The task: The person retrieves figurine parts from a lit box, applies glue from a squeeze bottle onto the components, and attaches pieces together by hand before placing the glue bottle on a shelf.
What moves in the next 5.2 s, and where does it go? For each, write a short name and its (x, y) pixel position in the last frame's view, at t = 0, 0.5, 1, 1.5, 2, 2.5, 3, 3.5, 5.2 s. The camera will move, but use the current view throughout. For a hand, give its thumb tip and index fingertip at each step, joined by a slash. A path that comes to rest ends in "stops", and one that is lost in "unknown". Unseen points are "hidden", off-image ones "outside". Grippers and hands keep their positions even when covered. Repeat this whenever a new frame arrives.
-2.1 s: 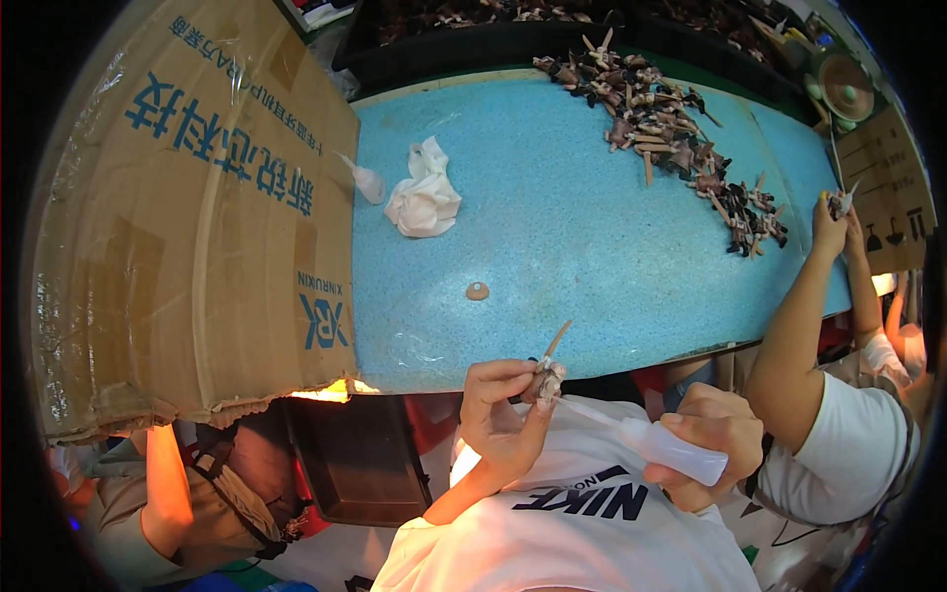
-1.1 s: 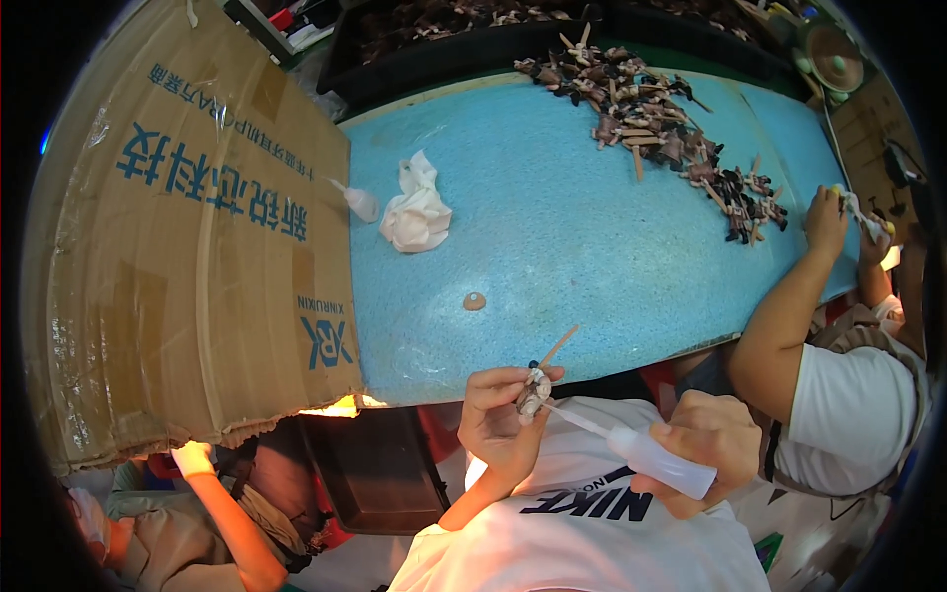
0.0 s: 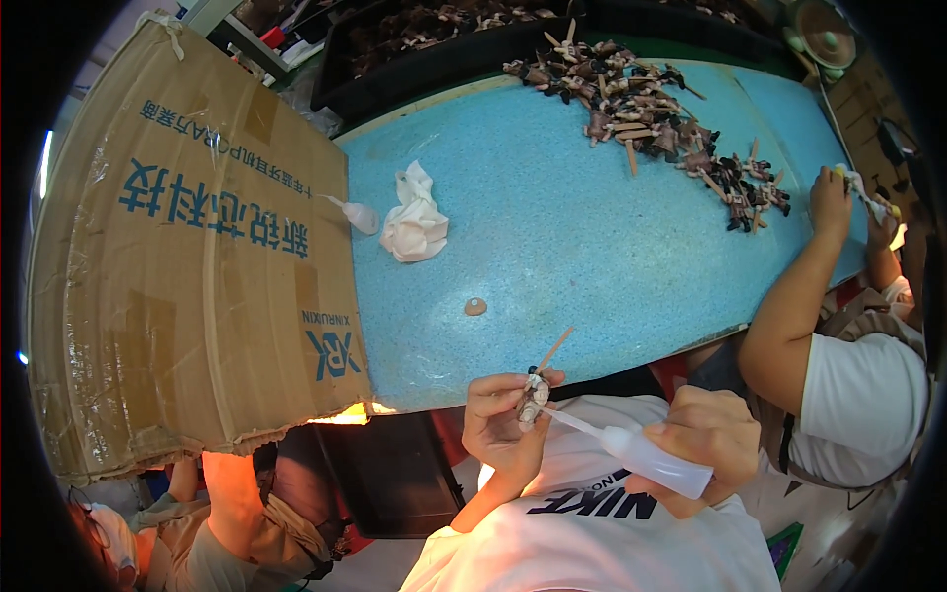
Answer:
translucent glue squeeze bottle: (657, 462) (679, 438) (664, 458) (650, 460) (651, 463) (677, 448) (667, 449) (666, 450) (658, 446)
right hand: (617, 487)/(646, 435) (631, 468)/(669, 417) (617, 486)/(655, 437) (613, 485)/(644, 438) (615, 488)/(646, 442) (629, 479)/(670, 428) (622, 473)/(662, 425) (619, 478)/(662, 426) (614, 472)/(650, 425)

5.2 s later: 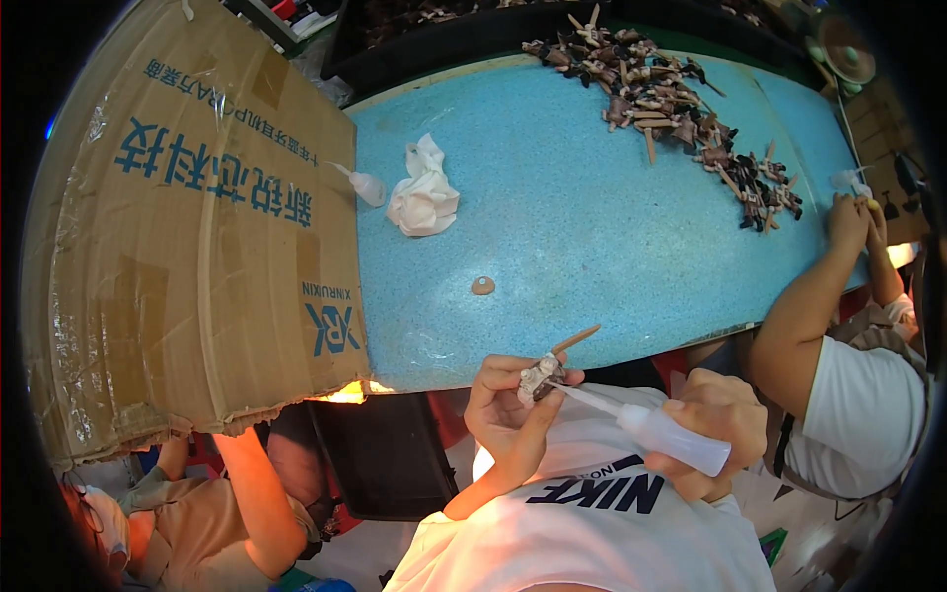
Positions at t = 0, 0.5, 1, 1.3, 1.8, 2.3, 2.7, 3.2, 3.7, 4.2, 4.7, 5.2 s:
small figurine with tan sword: (542, 377) (541, 375) (535, 370) (530, 363) (462, 348) (451, 348) (430, 344) (445, 343) (509, 348) (527, 358) (532, 362) (538, 363)
translucent glue squeeze bottle: (675, 440) (665, 443) (716, 337) (700, 297) (621, 228) (570, 200) stops
small round tan figurine part: (482, 286) (482, 286) (482, 286) (482, 286) (482, 286) (482, 286) (482, 286) (519, 308) (579, 346) (549, 378) stops
left hand: (559, 393)/(525, 378) (558, 392)/(526, 375) (546, 387)/(525, 373) (541, 380)/(523, 367) (469, 364)/(453, 354) (460, 362)/(441, 356) (442, 356)/(423, 340) (451, 362)/(437, 343) (523, 362)/(499, 343) (520, 366)/(503, 356) (516, 363)/(509, 359) (516, 362)/(512, 357)
right hand: (625, 464)/(665, 417) (618, 467)/(657, 420) (716, 355)/(703, 321) (690, 315)/(688, 271) (614, 249)/(618, 222) (566, 223)/(577, 191) (607, 254)/(608, 227) (505, 275)/(492, 260) (596, 349)/(578, 317) (572, 374)/(558, 349) (564, 366)/(561, 352) (565, 365)/(571, 327)

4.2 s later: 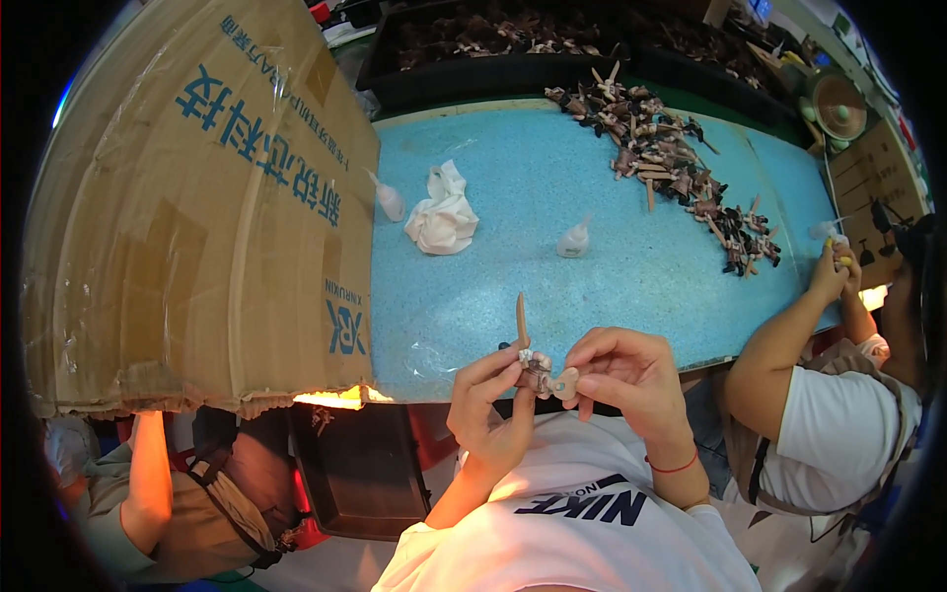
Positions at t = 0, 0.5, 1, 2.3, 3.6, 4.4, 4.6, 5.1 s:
small figurine with tan sword: (534, 373) (542, 375) (547, 375) (572, 393) (575, 390) (558, 368) (576, 374) (581, 386)
left hand: (525, 381)/(515, 368) (522, 378)/(521, 371) (523, 377)/(525, 368) (571, 416)/(573, 370) (569, 410)/(572, 366) (518, 373)/(571, 348) (527, 374)/(576, 356) (527, 373)/(580, 369)
right hand: (581, 384)/(569, 361) (573, 378)/(570, 365) (574, 377)/(580, 344) (594, 411)/(596, 342) (592, 409)/(591, 341) (615, 386)/(629, 348) (583, 399)/(601, 357) (587, 407)/(601, 374)

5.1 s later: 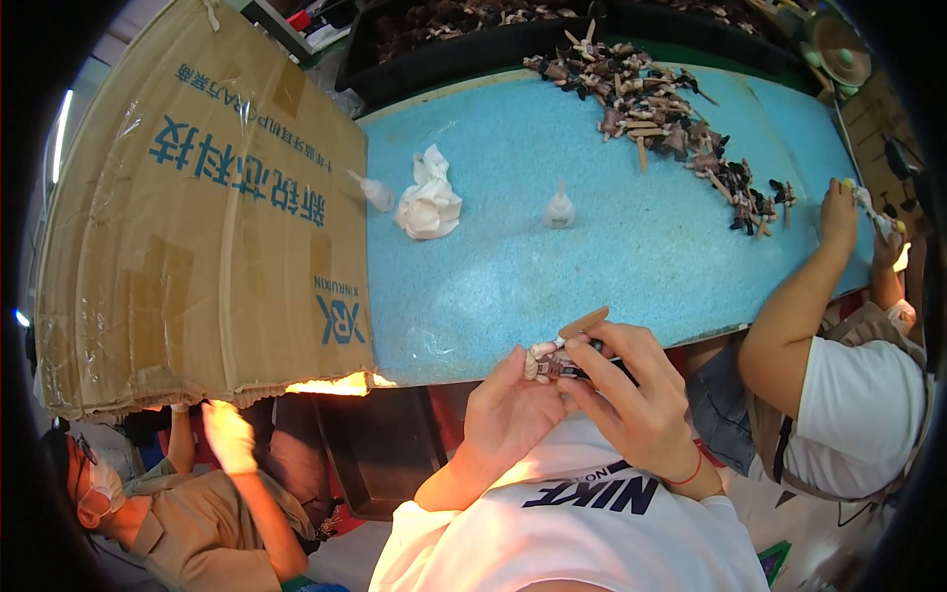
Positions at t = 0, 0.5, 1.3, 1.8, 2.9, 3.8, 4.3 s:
small figurine with tan sword: (559, 363) (561, 366) (566, 380) (573, 381) (635, 327) (638, 299) (639, 297)
left hand: (503, 352)/(554, 345) (498, 368)/(572, 345) (590, 412)/(564, 346) (583, 406)/(575, 352) (631, 377)/(655, 310) (630, 335)/(648, 289) (632, 329)/(643, 286)
right hand: (572, 385)/(577, 350) (575, 386)/(583, 353) (584, 402)/(605, 305) (591, 406)/(593, 321) (649, 352)/(685, 252) (646, 321)/(675, 267) (651, 320)/(672, 260)

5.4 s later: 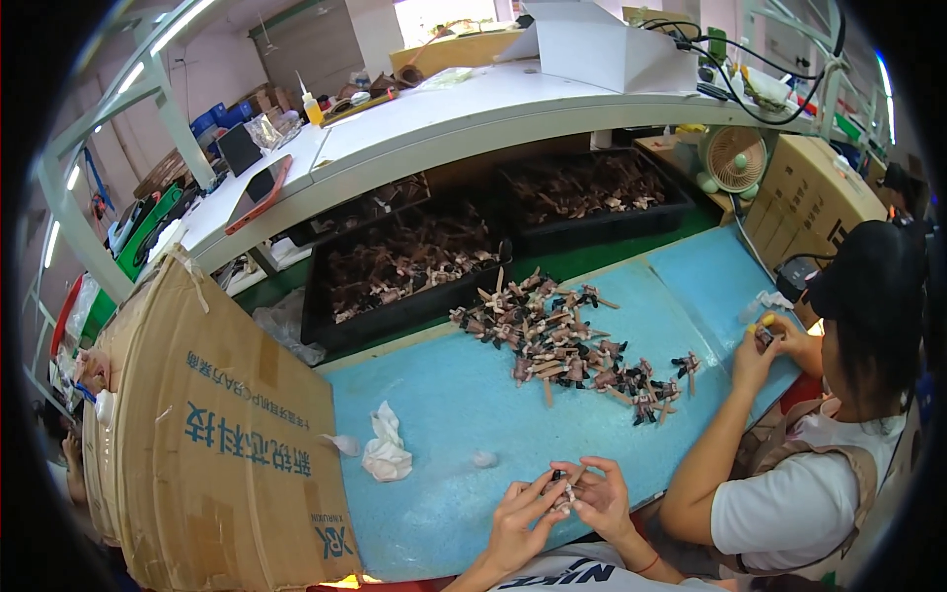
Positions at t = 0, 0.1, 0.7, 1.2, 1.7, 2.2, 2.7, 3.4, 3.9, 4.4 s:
small figurine with tan sword: (562, 493) (560, 492) (556, 491) (558, 490) (562, 486) (563, 490) (557, 491) (537, 483) (539, 490) (542, 489)
left hand: (564, 515)/(565, 484) (561, 514)/(562, 483) (558, 514)/(557, 481) (563, 514)/(561, 484) (564, 509)/(560, 482) (561, 513)/(559, 490) (560, 519)/(561, 499) (542, 508)/(539, 474) (550, 516)/(541, 475) (499, 494)/(549, 466)
right hand: (572, 505)/(582, 460) (571, 505)/(580, 459) (566, 503)/(578, 456) (567, 502)/(581, 456) (572, 499)/(585, 453) (569, 509)/(582, 454) (564, 512)/(579, 457) (550, 504)/(566, 437) (555, 506)/(562, 436) (562, 501)/(590, 436)

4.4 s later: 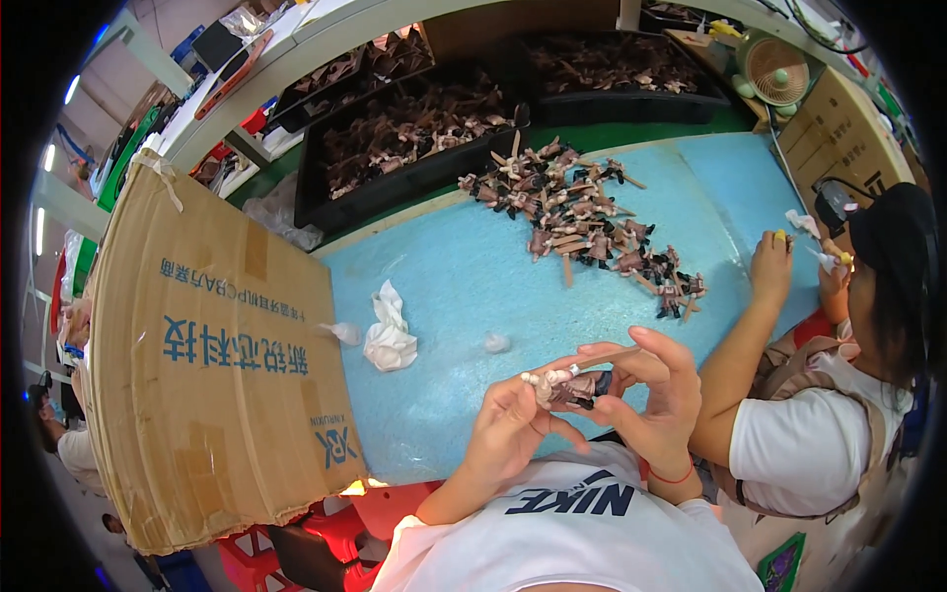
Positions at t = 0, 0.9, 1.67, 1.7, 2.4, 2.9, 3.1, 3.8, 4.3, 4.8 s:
small figurine with tan sword: (568, 389) (575, 387) (585, 381) (585, 381) (559, 383) (554, 392) (553, 393) (531, 402) (521, 393) (521, 392)
left hand: (519, 393)/(576, 359) (518, 370)/(583, 377) (591, 410)/(568, 365) (590, 410)/(568, 365) (559, 409)/(561, 373) (510, 377)/(568, 383) (506, 378)/(569, 384) (488, 382)/(526, 387) (464, 384)/(511, 381) (463, 389)/(502, 380)
right hand: (589, 404)/(630, 329) (596, 391)/(604, 374) (579, 390)/(582, 365) (578, 390)/(582, 366) (566, 398)/(578, 376) (555, 428)/(572, 398) (556, 428)/(572, 401) (596, 415)/(608, 401) (588, 398)/(587, 387) (571, 404)/(563, 396)

